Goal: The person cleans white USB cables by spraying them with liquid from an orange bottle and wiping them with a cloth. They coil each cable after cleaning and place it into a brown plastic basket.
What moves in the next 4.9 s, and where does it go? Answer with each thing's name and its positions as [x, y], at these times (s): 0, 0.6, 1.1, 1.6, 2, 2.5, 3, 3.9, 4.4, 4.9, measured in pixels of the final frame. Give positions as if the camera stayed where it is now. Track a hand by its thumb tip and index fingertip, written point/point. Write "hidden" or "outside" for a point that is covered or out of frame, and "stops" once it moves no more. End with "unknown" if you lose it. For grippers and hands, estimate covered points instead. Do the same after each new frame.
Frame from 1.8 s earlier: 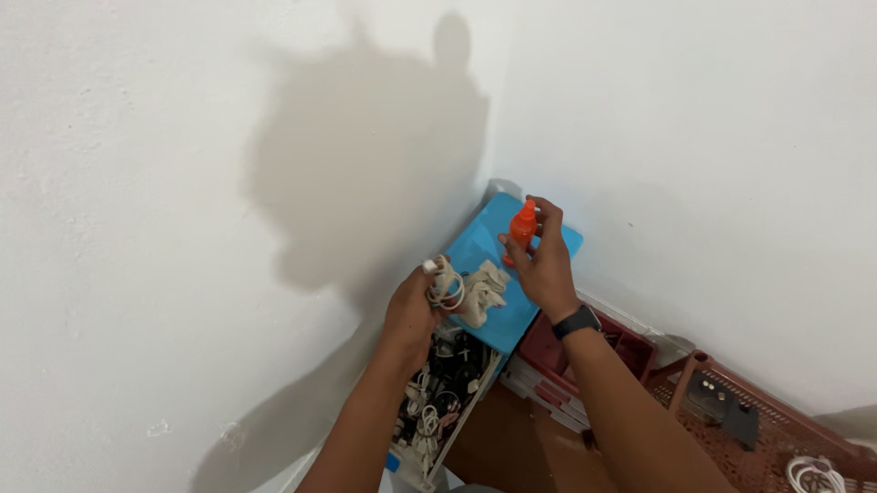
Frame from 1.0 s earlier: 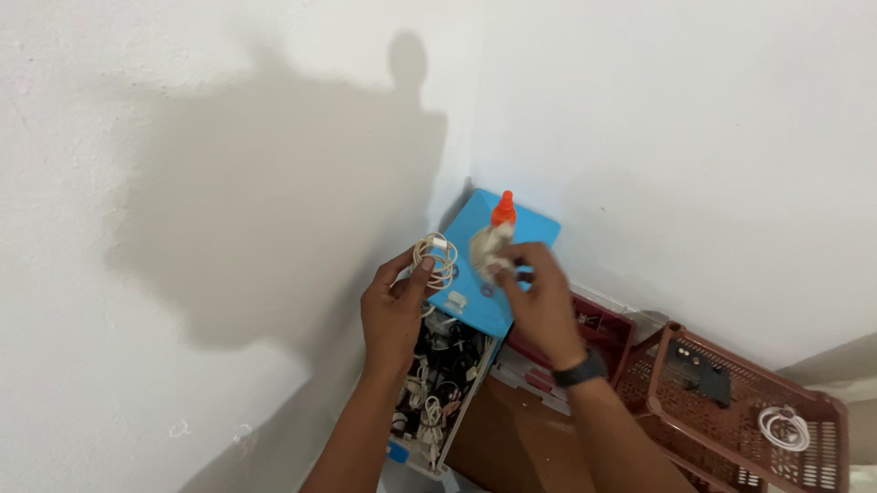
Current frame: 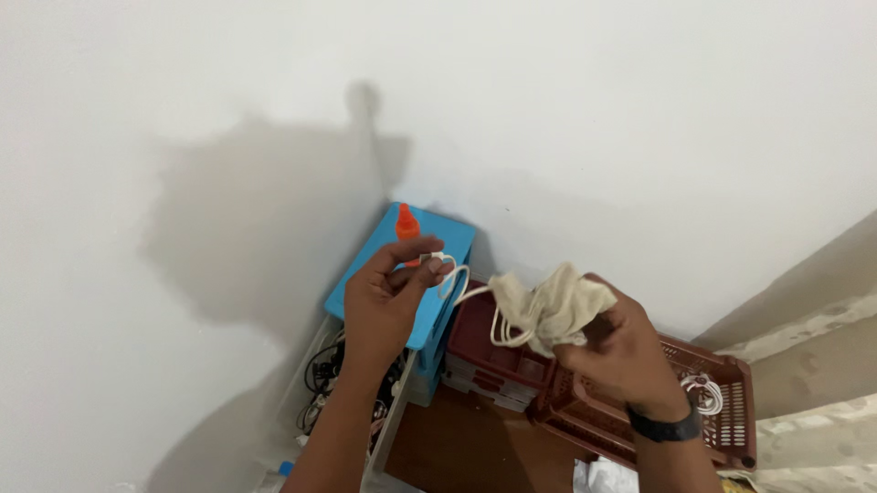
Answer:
beige cloth: [552, 307] [504, 274] [512, 290] [520, 300] [520, 326] [519, 328] [511, 349] [590, 361] [547, 329] [553, 332]
white USB cable: [480, 296] [514, 352] [482, 361] [477, 354] [510, 374] [502, 381] [501, 292] [587, 290] [544, 270] [550, 265]
left hand: [433, 259]/[433, 241] [476, 273]/[476, 256] [489, 254]/[499, 246] [502, 237]/[518, 234] [470, 203]/[487, 203] [510, 259]/[534, 268] [461, 208]/[483, 231] [456, 233]/[548, 301] [536, 241]/[559, 256] [524, 190]/[545, 205]
right hand: [554, 350]/[553, 317] [493, 276]/[478, 254] [511, 264]/[487, 249] [528, 277]/[509, 286] [534, 308]/[518, 319] [523, 298]/[503, 296] [523, 315]/[498, 321] [607, 330]/[585, 345] [552, 299]/[536, 313] [564, 302]/[543, 274]

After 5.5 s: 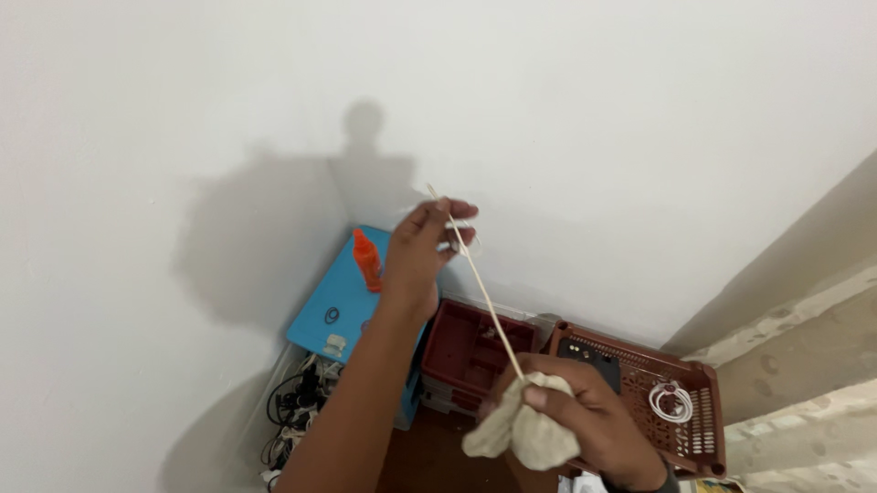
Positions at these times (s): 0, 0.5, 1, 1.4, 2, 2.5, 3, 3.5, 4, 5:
beige cloth: [528, 425] [525, 327] [501, 320] [508, 353] [682, 336] [520, 272] [516, 306] [556, 413] [558, 359] [510, 360]
white USB cable: [486, 299] [517, 262] [493, 254] [494, 258] [452, 257] [483, 219] [495, 249] [492, 275] [507, 294] [501, 269]
left hand: [440, 203]/[462, 212] [478, 261]/[492, 292] [498, 245]/[517, 252] [479, 204]/[469, 188] [408, 193]/[428, 206] [486, 225]/[507, 210] [487, 217]/[511, 229] [453, 181]/[460, 173] [491, 270]/[486, 330] [486, 214]/[502, 215]
right hand: [530, 386]/[502, 397] [542, 304]/[517, 309] [509, 297]/[494, 317] [519, 329]/[503, 348] [761, 353]/[738, 321] [528, 264]/[521, 241] [510, 279]/[491, 296] [542, 390]/[528, 376] [567, 326]/[545, 326] [516, 324]/[492, 328]

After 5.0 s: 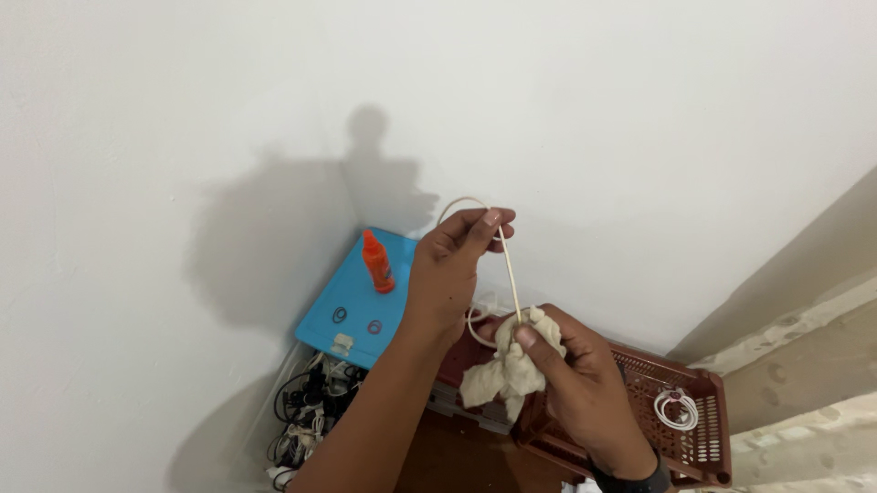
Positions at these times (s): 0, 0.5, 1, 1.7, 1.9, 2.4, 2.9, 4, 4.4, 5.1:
beige cloth: [515, 363] [526, 322] [521, 321] [511, 286] [524, 281] [505, 290] [497, 285] [523, 336] [513, 327] [539, 316]
white USB cable: [508, 271] [547, 260] [503, 279] [482, 387] [488, 385] [477, 367] [464, 370] [465, 342] [484, 268] [517, 259]
left hand: [494, 216]/[510, 217] [515, 302]/[519, 276] [477, 275]/[481, 271] [480, 264]/[487, 257] [497, 283]/[497, 272] [473, 259]/[472, 248] [478, 253]/[471, 243] [468, 230]/[495, 234] [450, 207]/[479, 232] [510, 265]/[545, 268]
right hand: [522, 327]/[497, 330] [545, 303]/[536, 295] [534, 297]/[529, 291] [500, 275]/[485, 280] [525, 257]/[502, 275] [502, 296]/[499, 281] [495, 279]/[487, 277] [537, 306]/[509, 300] [519, 304]/[494, 292] [552, 298]/[526, 286]

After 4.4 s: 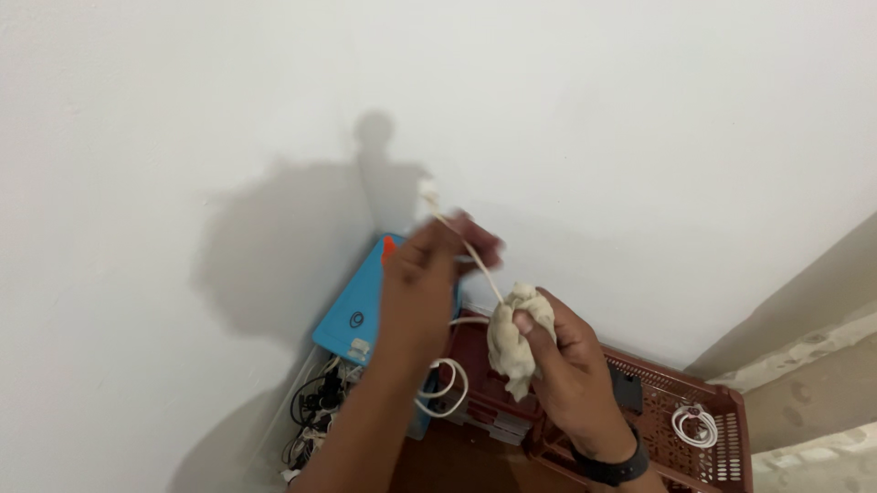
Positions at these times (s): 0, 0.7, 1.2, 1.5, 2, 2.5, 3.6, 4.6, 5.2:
beige cloth: [518, 338] [543, 328] [529, 353] [533, 391] [563, 363] [537, 392] [541, 347] [570, 260] [490, 306]
white USB cable: [488, 279] [521, 270] [490, 276] [481, 287] [536, 283] [495, 282] [491, 282] [473, 366] [480, 262]
left hand: [453, 220]/[483, 243] [513, 277]/[549, 279] [445, 191]/[470, 212] [428, 182]/[456, 198] [535, 287]/[554, 261] [461, 208]/[468, 199] [464, 261]/[469, 251] [453, 310]/[453, 300] [483, 346]/[476, 337]
right hand: [524, 315]/[499, 303] [556, 309]/[531, 297] [532, 331]/[508, 327] [540, 367]/[515, 360] [581, 337]/[544, 333] [550, 363]/[514, 363] [542, 322]/[519, 330] [601, 249]/[567, 247] [509, 269]/[478, 285]

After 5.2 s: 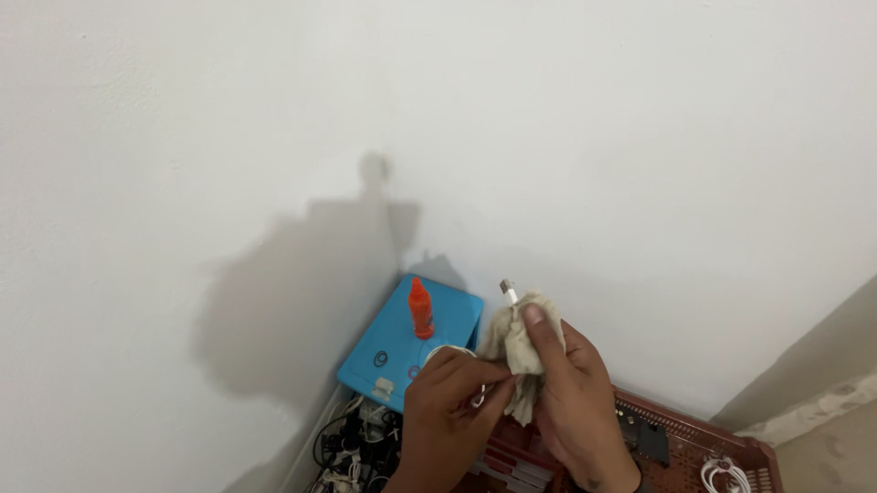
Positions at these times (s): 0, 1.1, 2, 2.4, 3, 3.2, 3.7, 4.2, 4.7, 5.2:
beige cloth: [521, 345] [561, 369] [546, 364] [541, 379] [564, 400] [571, 399] [567, 416] [576, 421] [582, 417] [587, 415]
white USB cable: [513, 301] [519, 303] [514, 418] [514, 324] [538, 341] [549, 344] [539, 346] [542, 344] [549, 352] [555, 353]
left hand: [513, 385]/[507, 376] [464, 214]/[477, 216] [526, 308]/[533, 315] [486, 243]/[502, 258] [511, 299]/[561, 311] [536, 331]/[554, 319] [541, 324]/[535, 322] [557, 373]/[545, 357] [545, 338]/[541, 348] [546, 336]/[546, 342]
right hand: [541, 309]/[508, 324] [554, 341]/[532, 350] [541, 334]/[517, 329] [537, 355]/[514, 360] [562, 376]/[541, 361] [582, 365]/[553, 346] [563, 382]/[539, 380] [570, 382]/[545, 375] [582, 373]/[555, 366] [590, 380]/[566, 367]

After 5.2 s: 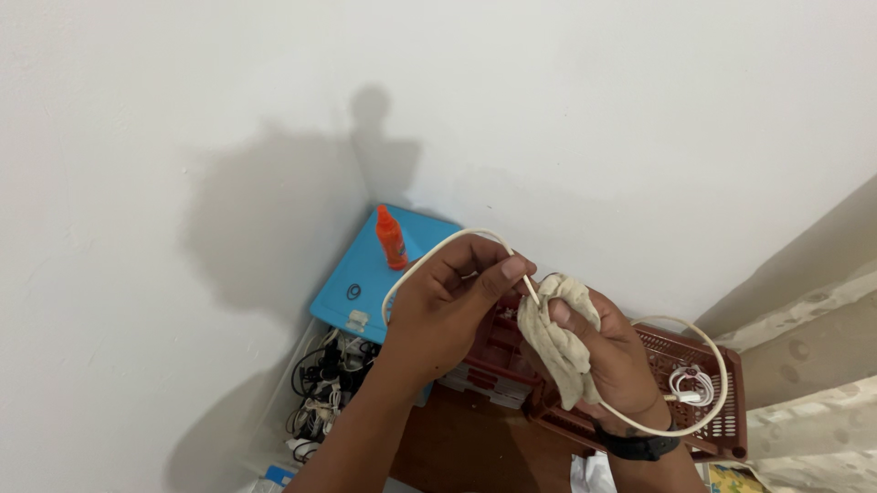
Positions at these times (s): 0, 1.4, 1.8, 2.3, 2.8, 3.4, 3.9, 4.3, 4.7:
beige cloth: [559, 337] [520, 349] [555, 340] [547, 318] [541, 355] [541, 284] [380, 282] [338, 306] hidden
white USB cable: [526, 279] [454, 244] [485, 231] [504, 223] [393, 210] [371, 217] [328, 245] [315, 240] [386, 252]
left hand: [516, 262]/[516, 269] [406, 177]/[413, 180] [381, 172]/[417, 163] [500, 200]/[525, 210] [309, 137]/[350, 148] [351, 172]/[405, 168] [315, 248]/[350, 249] [279, 261]/[320, 265] [316, 288]/[360, 306]
right hand: [562, 303]/[538, 293] [494, 318]/[493, 343] [530, 307]/[527, 330] [526, 282]/[509, 293] [520, 343]/[514, 350] [557, 260]/[533, 260] [400, 280]/[414, 253] [405, 248]/[395, 245] [434, 233]/[410, 222]

